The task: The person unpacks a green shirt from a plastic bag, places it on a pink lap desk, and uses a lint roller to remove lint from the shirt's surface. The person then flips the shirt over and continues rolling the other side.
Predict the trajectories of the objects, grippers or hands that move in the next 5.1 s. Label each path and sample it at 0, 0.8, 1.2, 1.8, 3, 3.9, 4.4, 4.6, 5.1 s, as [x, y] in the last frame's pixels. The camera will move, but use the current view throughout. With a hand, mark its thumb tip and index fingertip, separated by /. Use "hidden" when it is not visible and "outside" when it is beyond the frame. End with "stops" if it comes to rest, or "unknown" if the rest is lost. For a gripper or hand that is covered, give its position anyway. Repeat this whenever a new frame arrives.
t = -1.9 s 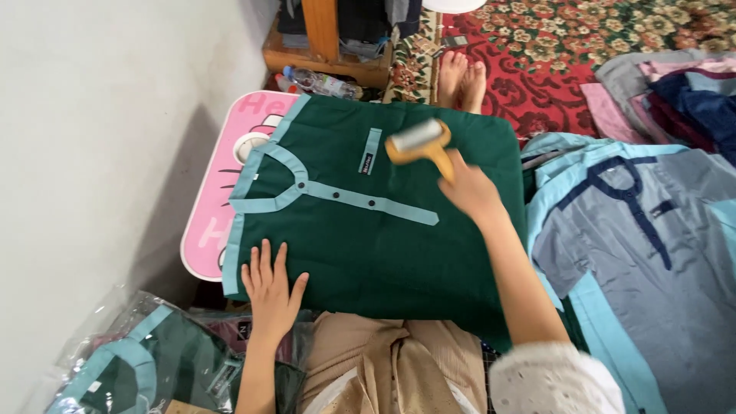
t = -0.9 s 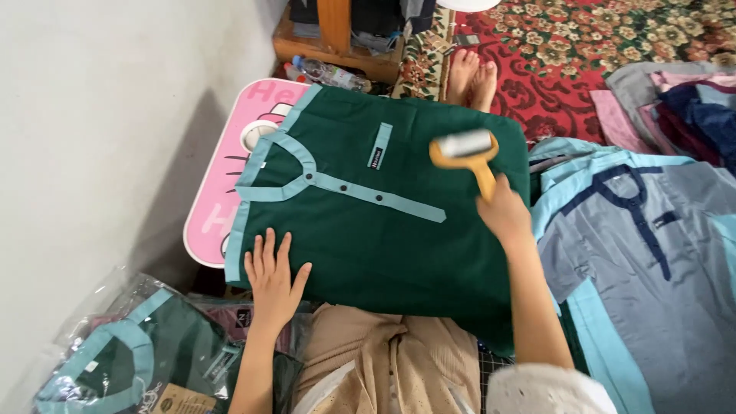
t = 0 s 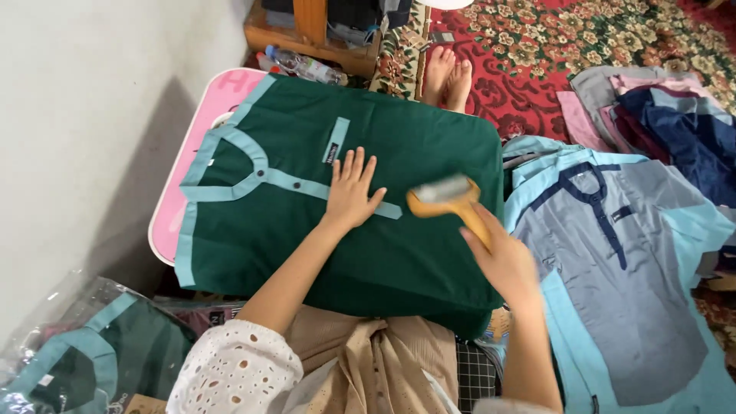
dark green shirt with light blue trim: [351, 201] [337, 202] [342, 203] [335, 204] [338, 209] [337, 208] [335, 211] [331, 210] [337, 213]
yellow lint roller: [449, 204] [481, 262] [435, 122] [481, 239] [459, 135] [453, 187] [432, 193] [458, 269] [356, 127]
left hand: [385, 190]/[374, 158] [321, 186]/[304, 155] [323, 188]/[305, 159] [314, 193]/[295, 164] [308, 194]/[290, 166] stops
right hand: [461, 233]/[473, 208] [501, 301]/[506, 264] [437, 157]/[447, 130] [493, 273]/[505, 248] [463, 171]/[478, 147] [459, 225]/[470, 192] [443, 234]/[450, 199] [478, 314]/[479, 267] [370, 165]/[376, 132]

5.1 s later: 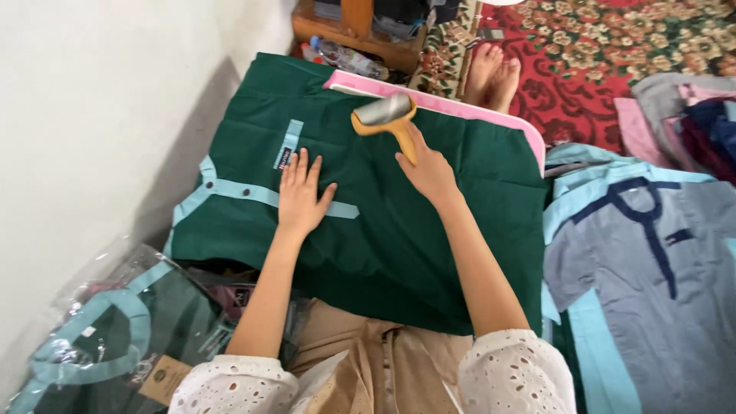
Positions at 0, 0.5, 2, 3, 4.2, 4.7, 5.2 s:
dark green shirt with light blue trim: [362, 205] [359, 204] [359, 205] [360, 205] [369, 205] [361, 221] [354, 288]
yellow lint roller: [389, 120] [463, 264] [493, 150] [500, 206] [610, 356] stops
left hand: [335, 186]/[319, 159] [332, 185]/[318, 157] [332, 185]/[320, 161] [331, 189]/[319, 166] [195, 230]/[196, 233] [168, 263]/[147, 232] [89, 261]/[48, 225]
right hand: [399, 159]/[408, 126] [488, 317]/[486, 267] [493, 186]/[509, 194] [491, 250]/[509, 250] [549, 316]/[506, 313] [528, 356]/[532, 337] outside/[597, 398]

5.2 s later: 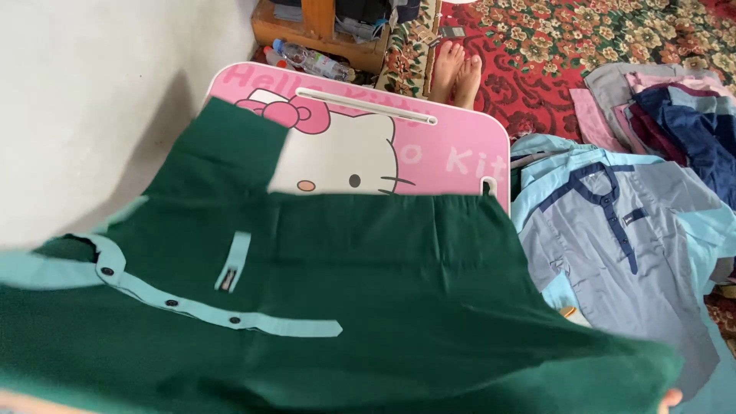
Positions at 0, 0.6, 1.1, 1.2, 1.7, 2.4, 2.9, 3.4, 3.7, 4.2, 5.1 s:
dark green shirt with light blue trim: [333, 293] [334, 237] [324, 215] [325, 216] [329, 196] [331, 179] [331, 181] [329, 172] [328, 171] [330, 169] [330, 190]
left hand: [40, 293]/outside [226, 216]/[215, 208] [321, 186]/[306, 156] [324, 194]/[313, 162] [326, 152]/[315, 125] [328, 151]/[316, 128] [333, 201]/[315, 170] [324, 187]/[306, 161] [323, 187]/[306, 162] [322, 188]/[306, 164] [298, 210]/[287, 181]
right hand: [584, 395]/[574, 373] [501, 248]/[493, 229] [436, 243]/[443, 212] [435, 236]/[444, 207] [436, 162]/[457, 150] [443, 164]/[450, 140] [437, 248]/[444, 219] [407, 256]/[411, 219] [447, 246]/[432, 222] [521, 237]/[502, 233] [441, 277]/[451, 246]

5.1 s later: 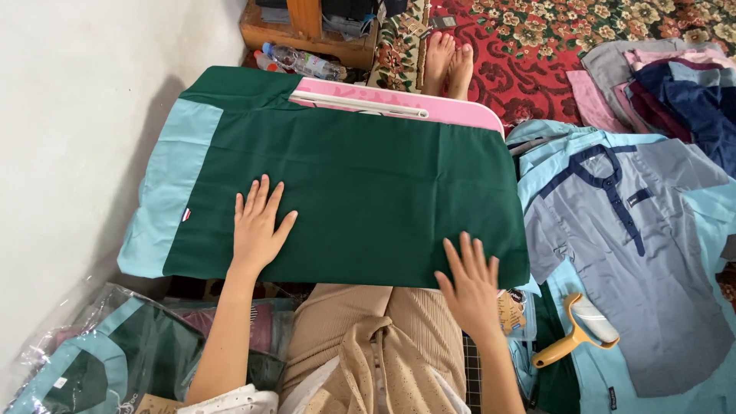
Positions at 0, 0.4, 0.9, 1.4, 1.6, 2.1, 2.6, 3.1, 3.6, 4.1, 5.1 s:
yellow lint roller: [583, 328] [583, 324] [596, 297] [462, 172] [448, 131] [476, 265] [399, 133] [434, 251] [366, 165] [375, 192] [304, 169]
right hand: [442, 271]/[451, 239] [563, 331]/[600, 347] [574, 320]/[582, 328] [471, 207]/[478, 181] [455, 165]/[462, 140] [491, 313]/[493, 269] [411, 168]/[412, 138] [460, 301]/[455, 257] [391, 201]/[389, 170] [398, 237]/[400, 197] [332, 206]/[333, 171]

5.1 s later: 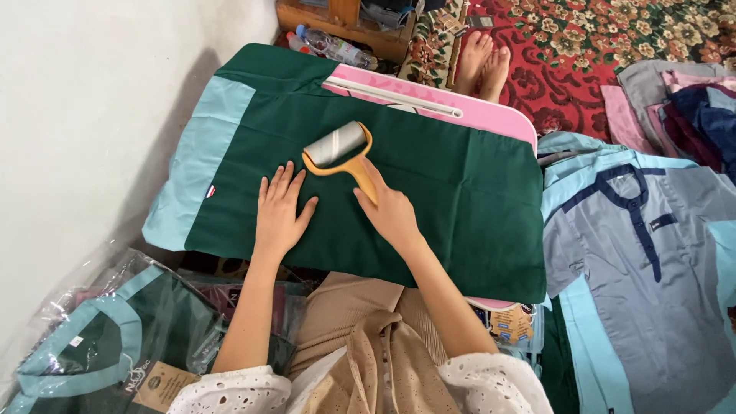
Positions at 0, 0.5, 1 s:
yellow lint roller: [343, 154] [453, 278] [338, 214]
right hand: [359, 195]/[364, 160] [485, 320]/[473, 279] [374, 248]/[361, 214]

